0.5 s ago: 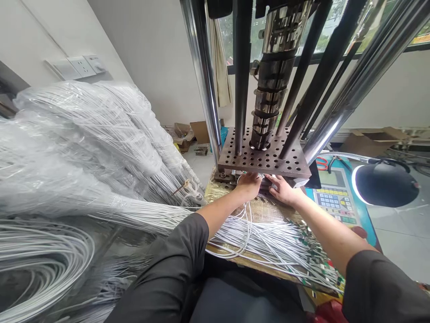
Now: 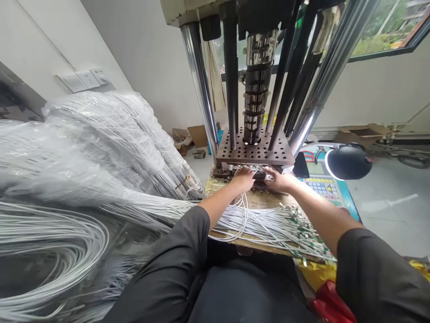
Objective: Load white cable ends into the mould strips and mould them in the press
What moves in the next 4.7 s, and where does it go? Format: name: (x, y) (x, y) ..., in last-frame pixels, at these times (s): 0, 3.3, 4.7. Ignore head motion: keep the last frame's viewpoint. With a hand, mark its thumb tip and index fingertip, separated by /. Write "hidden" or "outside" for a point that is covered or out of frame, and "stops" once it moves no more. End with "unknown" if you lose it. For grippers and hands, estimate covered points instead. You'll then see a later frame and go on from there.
small bunch of white cables: (243, 202) (241, 192) (241, 192)
left hand: (254, 179)/(255, 174) (203, 253)/(199, 240) (239, 225)/(239, 219)

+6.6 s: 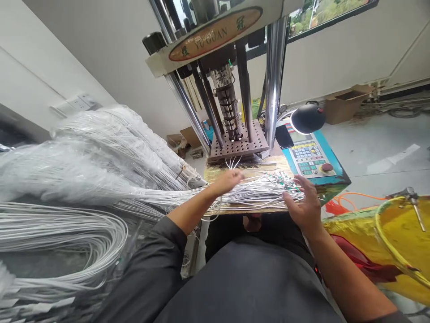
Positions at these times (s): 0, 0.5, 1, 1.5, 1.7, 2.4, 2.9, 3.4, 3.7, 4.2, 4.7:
dark metal mould strip: (261, 165) (261, 165) (261, 165) (261, 165) (261, 164) (258, 173) (261, 177) stops
small bunch of white cables: hidden (260, 176) (272, 186) (268, 185) (260, 179) (257, 180) (263, 188) (263, 187) stops
left hand: (248, 182)/(241, 186) (272, 176)/(262, 182) (280, 188)/(271, 196) (275, 184)/(272, 194) (267, 175)/(267, 183) (262, 180)/(254, 189) (265, 188)/(263, 193) (265, 188)/(263, 192) (266, 187)/(262, 192) (264, 186)/(261, 192) (262, 182)/(258, 189)
right hand: (286, 194)/(296, 176) (315, 186)/(312, 171) (287, 171)/(281, 165) (278, 175)/(267, 168) (270, 164)/(267, 161) (271, 176)/(265, 176) (273, 181)/(265, 180) (274, 182)/(266, 178) (274, 183)/(267, 179) (273, 184)/(267, 179) (271, 186)/(268, 179)

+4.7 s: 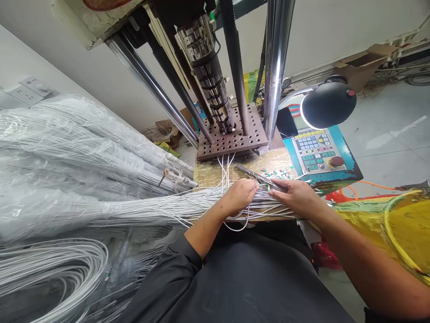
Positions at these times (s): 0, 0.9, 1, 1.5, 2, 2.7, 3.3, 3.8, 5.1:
dark metal mould strip: (260, 178) (262, 179) (262, 179) (262, 181) (262, 181) (263, 181) (263, 182) (269, 184) (266, 182)
small bunch of white cables: (258, 190) (258, 191) (259, 192) (260, 193) (260, 192) (261, 192) (260, 194) (248, 195) (252, 196)
left hand: (259, 187)/(255, 194) (260, 191)/(255, 195) (260, 191)/(255, 195) (260, 191)/(257, 194) (261, 192)/(258, 195) (262, 192)/(257, 196) (262, 191)/(259, 195) (252, 169)/(253, 176) (256, 189)/(258, 192)
right hand: (270, 191)/(267, 180) (272, 192)/(271, 180) (272, 192)/(271, 181) (273, 193)/(273, 183) (273, 194)/(273, 183) stops

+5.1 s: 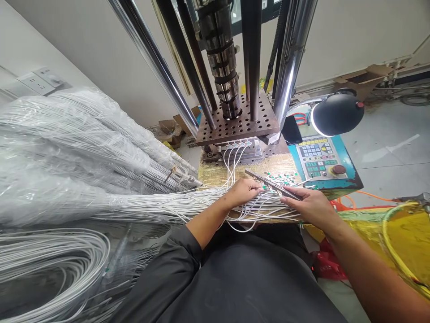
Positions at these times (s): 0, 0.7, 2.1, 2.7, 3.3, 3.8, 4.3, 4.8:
left hand: (262, 190)/(263, 194) (262, 190)/(264, 191) (262, 190)/(261, 196) (262, 191)/(261, 198) (263, 190)/(262, 195) (253, 180)/(256, 181) (259, 180)/(260, 182) (258, 183)/(259, 188)

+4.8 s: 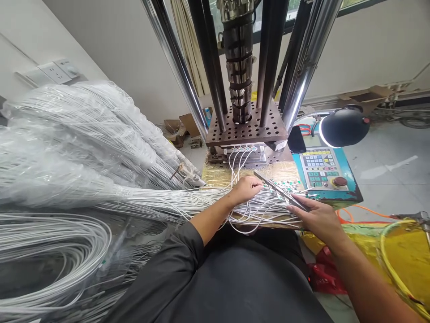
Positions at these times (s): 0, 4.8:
small bunch of white cables: (237, 164) (210, 176)
left hand: (262, 187)/(263, 192) (210, 154)/(208, 153)
right hand: (289, 205)/(292, 195) (292, 183)/(288, 179)

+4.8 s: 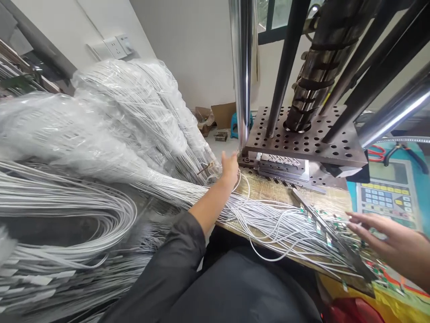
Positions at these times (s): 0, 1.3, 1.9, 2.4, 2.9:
dark metal mould strip: (326, 229) (322, 196) hidden hidden hidden
small bunch of white cables: hidden (290, 208) (275, 180) (274, 181) (275, 189)
left hand: (244, 158)/(242, 156) (298, 190)/(300, 184) (272, 157)/(275, 152) (275, 155)/(272, 153) (281, 166)/(283, 167)
right hand: (348, 223)/(341, 215) (326, 210)/(327, 199) unknown

